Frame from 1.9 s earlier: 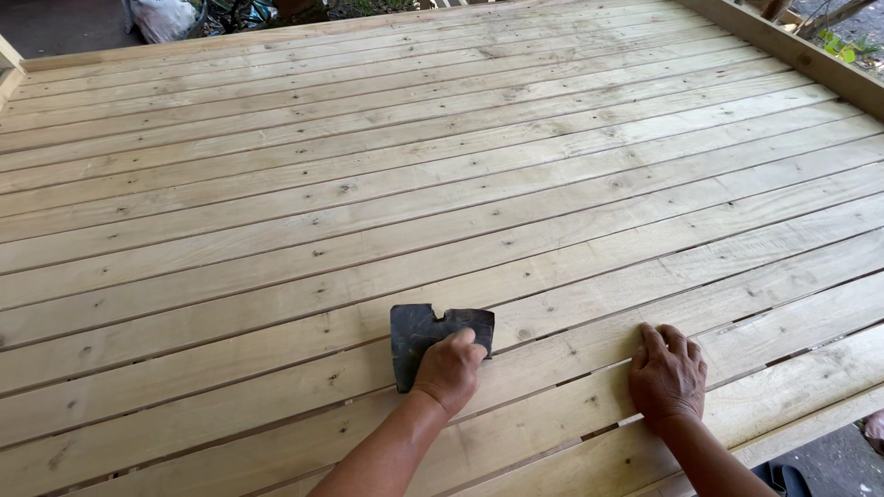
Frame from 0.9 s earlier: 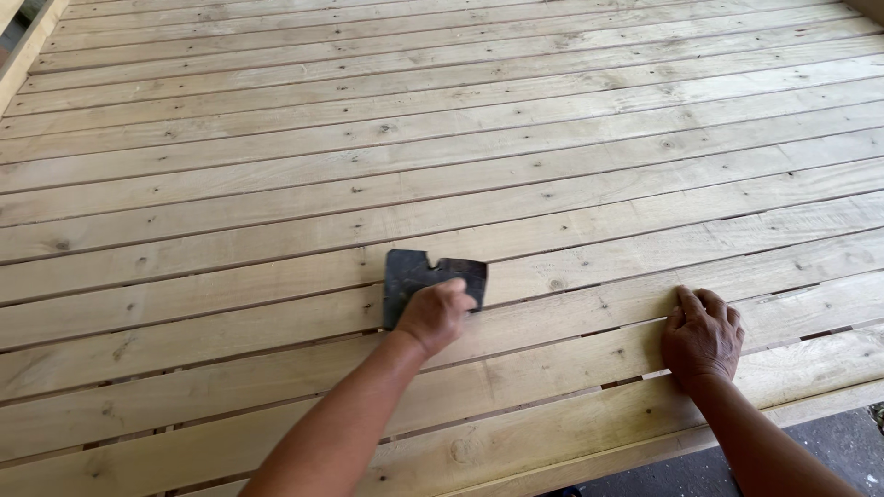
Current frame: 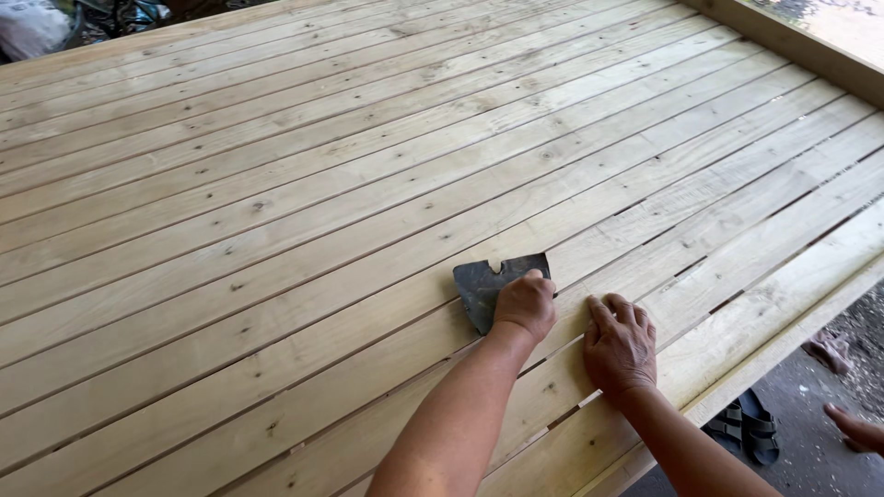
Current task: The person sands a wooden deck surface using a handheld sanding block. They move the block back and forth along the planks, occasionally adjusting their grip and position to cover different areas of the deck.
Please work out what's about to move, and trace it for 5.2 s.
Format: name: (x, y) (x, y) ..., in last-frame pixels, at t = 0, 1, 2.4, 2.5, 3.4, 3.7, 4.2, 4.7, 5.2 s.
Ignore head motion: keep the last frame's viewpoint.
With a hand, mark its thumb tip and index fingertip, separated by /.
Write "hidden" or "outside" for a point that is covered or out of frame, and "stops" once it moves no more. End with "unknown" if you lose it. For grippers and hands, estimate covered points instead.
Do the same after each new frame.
dark gray notched sandpaper sheet: (497, 287) (584, 242) (609, 230) (609, 229) (610, 233) (625, 225) (665, 206) (724, 178) (678, 202)
left hand: (549, 296)/(549, 295) (628, 247)/(632, 249) (647, 243)/(651, 243) (641, 245)/(644, 248) (651, 240)/(653, 242) (665, 234)/(669, 235) (714, 218)/(713, 216) (771, 189)/(773, 184) (713, 214)/(718, 213)
right hand: (591, 321)/(592, 297) (643, 300)/(639, 271) (751, 247)/(752, 231) (753, 247)/(754, 230) (754, 247)/(755, 231) (746, 235)/(767, 217) (745, 206)/(761, 187) (800, 203)/(804, 185) (799, 199)/(805, 181)

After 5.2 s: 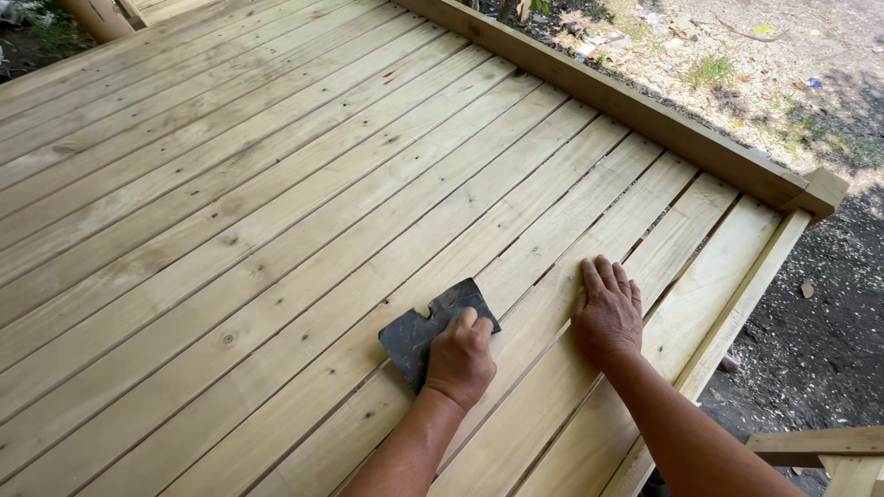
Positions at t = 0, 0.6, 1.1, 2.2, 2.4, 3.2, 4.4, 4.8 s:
dark gray notched sandpaper sheet: (434, 331) (386, 381) (478, 293) (405, 356) (388, 375) (546, 228) (494, 274) (546, 228)
left hand: (478, 338)/(482, 338) (433, 387)/(438, 390) (527, 296)/(528, 297) (451, 363)/(455, 369) (438, 379)/(442, 383) (593, 236)/(593, 232) (532, 283)/(538, 283) (585, 236)/(590, 234)
right hand: (582, 286)/(589, 257) (587, 287)/(601, 259) (589, 287)/(601, 259) (594, 279)/(599, 253) (594, 277)/(599, 252) (659, 231)/(658, 210) (673, 229)/(682, 208) (673, 225)/(681, 202)

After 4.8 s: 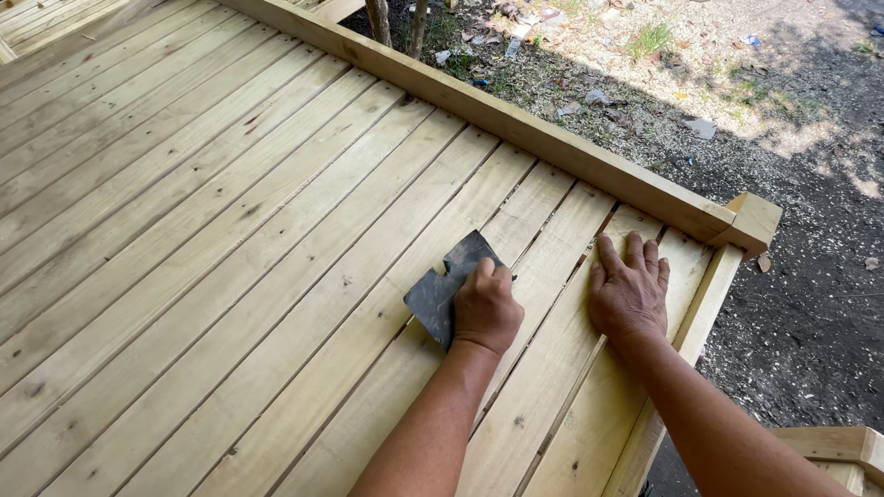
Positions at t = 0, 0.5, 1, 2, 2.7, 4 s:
dark gray notched sandpaper sheet: (453, 286) (507, 217) (481, 243) (520, 200) (513, 201) (465, 268)
left hand: (499, 290)/(504, 287) (553, 217)/(554, 213) (527, 238)/(531, 236) (571, 196)/(567, 190) (567, 202)/(564, 197) (510, 268)/(514, 269)
right hand: (597, 263)/(604, 233) (592, 246)/(600, 219) (594, 234)/(590, 207) (594, 235)/(591, 206) (594, 234)/(590, 208) (590, 250)/(584, 220)

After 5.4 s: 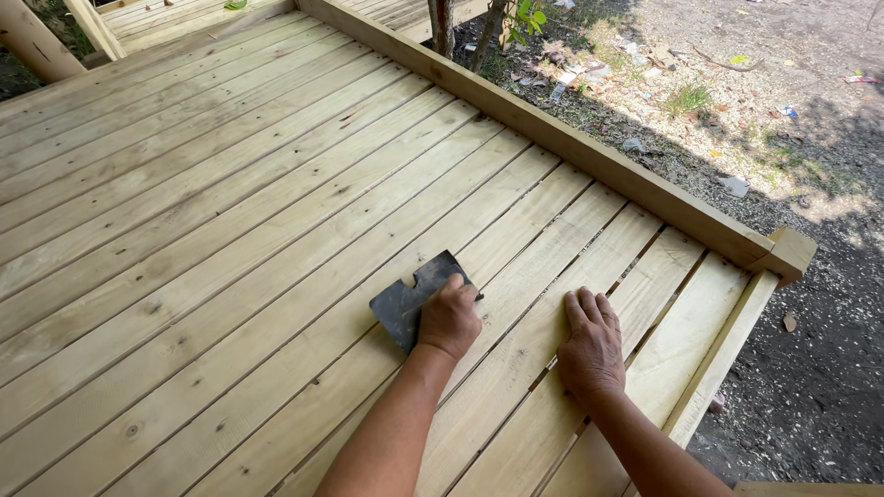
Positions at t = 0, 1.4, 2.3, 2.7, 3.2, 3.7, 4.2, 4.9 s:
dark gray notched sandpaper sheet: (420, 298) (545, 197) (422, 299) (238, 463) (288, 423) (389, 336) (256, 450) outside
left hand: (467, 303)/(471, 302) (586, 195)/(588, 196) (462, 305)/(467, 305) (295, 462)/(301, 464) (337, 423)/(343, 428) (437, 339)/(437, 339) (308, 454)/(315, 458) outside
right hand: (578, 330)/(571, 291) (603, 249)/(593, 221) (553, 326)/(540, 288) (464, 383)/(450, 342) (457, 382)/(444, 341) (447, 392)/(439, 349) (429, 415)/(418, 368) outside/(272, 456)

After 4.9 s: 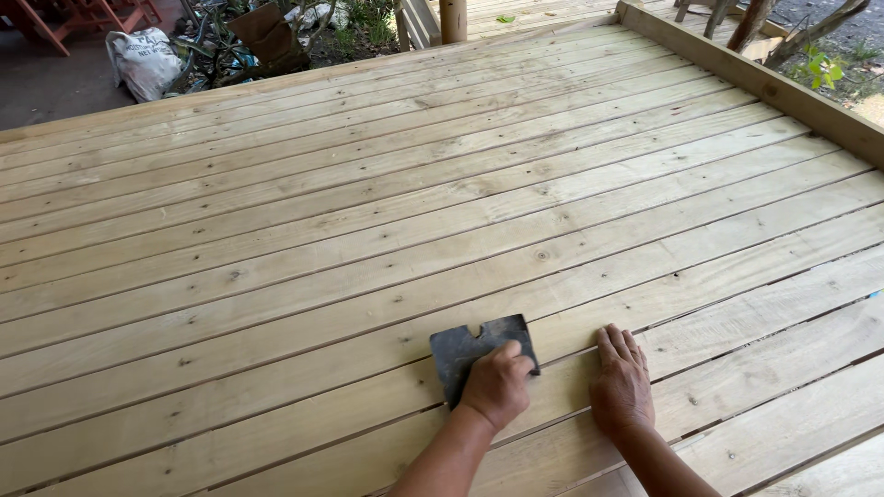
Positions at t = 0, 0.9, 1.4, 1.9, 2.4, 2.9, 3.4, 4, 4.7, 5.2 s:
dark gray notched sandpaper sheet: (477, 355) (477, 355) (511, 343) (312, 408) (285, 420) (188, 446) (274, 374) (215, 393) (221, 391) (340, 353)
left hand: (522, 371)/(525, 376) (513, 372)/(520, 380) (552, 362)/(556, 365) (348, 429)/(359, 427) (324, 443)/(325, 450) (235, 462)/(236, 456) (315, 389)/(326, 387) (258, 409)/(271, 408) (265, 408)/(275, 404) (379, 367)/(387, 365)
right hand: (610, 370)/(603, 327) (609, 363)/(604, 325) (616, 360)/(608, 325) (501, 405)/(500, 358) (441, 409)/(437, 369) (438, 399)/(437, 364) (437, 397)/(439, 364) (436, 401)/(437, 364) (433, 398)/(432, 362) (485, 372)/(474, 334)

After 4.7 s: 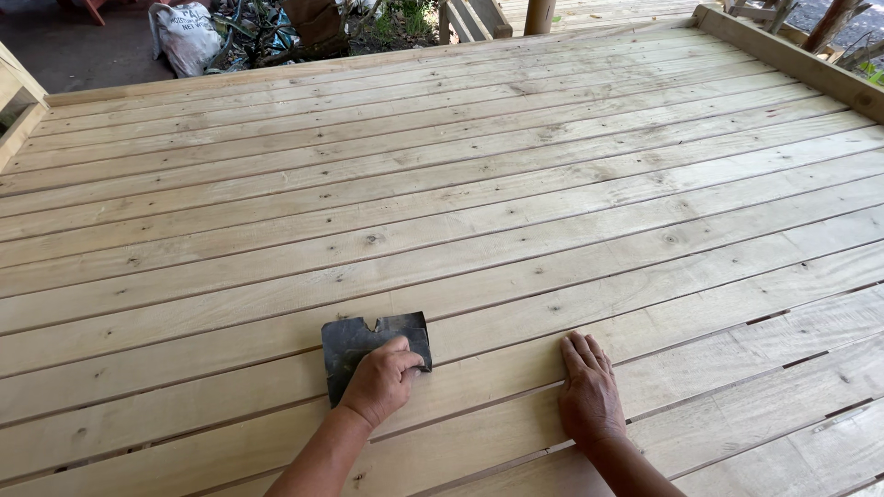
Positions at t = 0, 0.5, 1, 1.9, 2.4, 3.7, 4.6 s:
dark gray notched sandpaper sheet: (370, 349) (478, 322) (548, 302) (505, 317) (561, 304) (565, 302) (744, 255)
left hand: (412, 369)/(421, 365) (516, 337)/(523, 335) (585, 316)/(592, 316) (540, 336)/(545, 332) (601, 319)/(607, 320) (598, 318)/(604, 324) (788, 271)/(789, 271)
right hand: (574, 369)/(568, 335) (616, 348)/(602, 312) (715, 305)/(701, 280) (726, 305)/(714, 280) (729, 313)/(720, 284) (744, 310)/(736, 285) (835, 302)/(831, 272)

